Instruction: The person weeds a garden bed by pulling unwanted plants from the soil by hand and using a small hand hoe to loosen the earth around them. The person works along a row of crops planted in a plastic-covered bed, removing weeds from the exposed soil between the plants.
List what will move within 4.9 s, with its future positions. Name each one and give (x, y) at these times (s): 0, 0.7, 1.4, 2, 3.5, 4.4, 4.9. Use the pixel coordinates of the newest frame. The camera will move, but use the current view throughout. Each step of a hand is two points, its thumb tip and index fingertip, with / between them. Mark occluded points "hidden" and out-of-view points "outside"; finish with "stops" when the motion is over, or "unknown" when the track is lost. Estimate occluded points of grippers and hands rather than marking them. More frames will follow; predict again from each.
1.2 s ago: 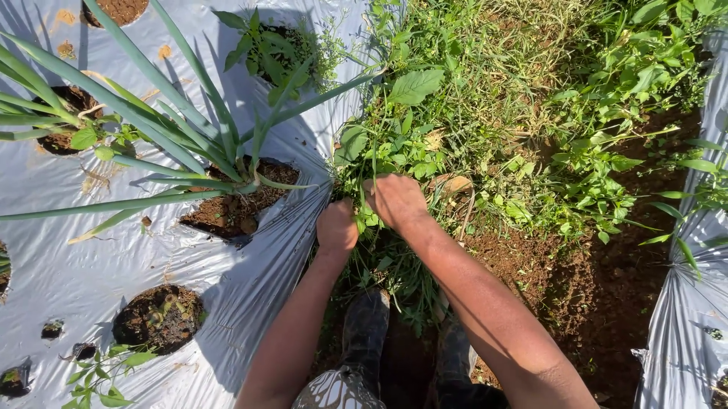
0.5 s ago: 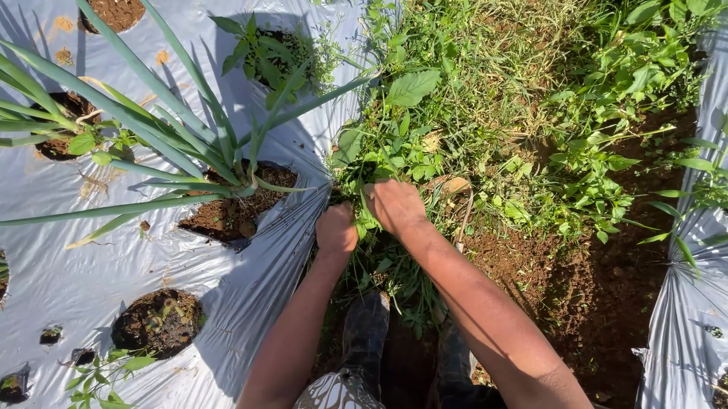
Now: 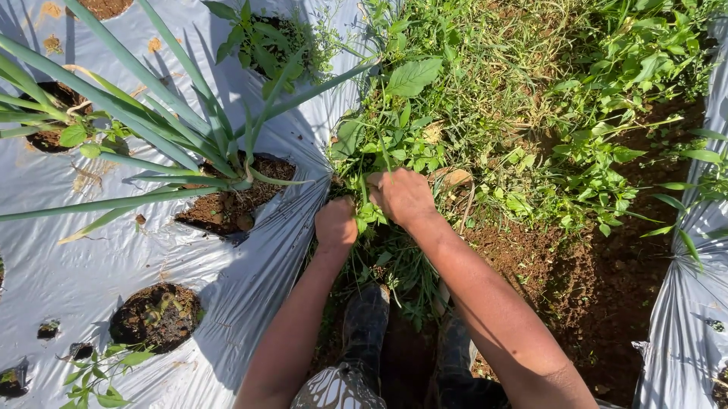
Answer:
clump of leafy green weeds: (367, 202) (363, 205) (371, 200) (385, 193) (382, 208) stops
left hand: (345, 218)/(349, 213) (346, 221)/(349, 218) (349, 204)/(345, 193) (365, 207)/(364, 191) (324, 190)/(324, 190) stops
right hand: (371, 190)/(386, 199) (365, 187)/(378, 201) (409, 206)/(406, 205) (403, 212)/(397, 204) (356, 211)/(344, 218) (339, 224)/(342, 201) (342, 236)/(347, 208)

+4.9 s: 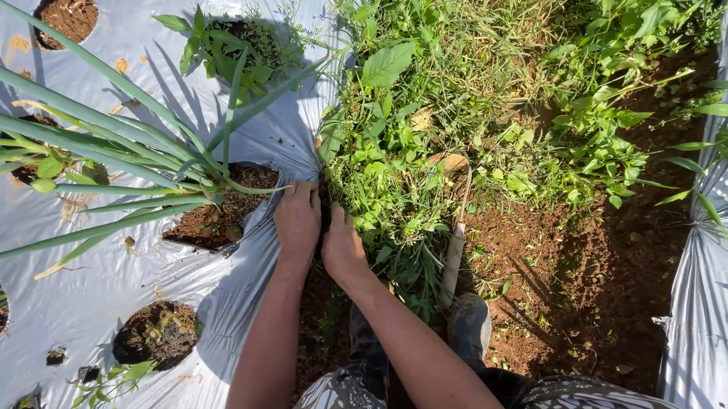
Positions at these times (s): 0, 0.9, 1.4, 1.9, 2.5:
clump of leafy green weeds: (373, 201) (367, 192) (375, 191) (362, 188) (365, 181)
left hand: (312, 191)/(313, 192) (353, 194)/(342, 185) (361, 210)/(359, 187) (338, 186)/(337, 175) (346, 169)/(356, 180)
right hand: (334, 236)/(337, 207) (375, 227)/(371, 214) (402, 224)/(397, 207) (381, 204)/(373, 188) (385, 209)/(380, 200)

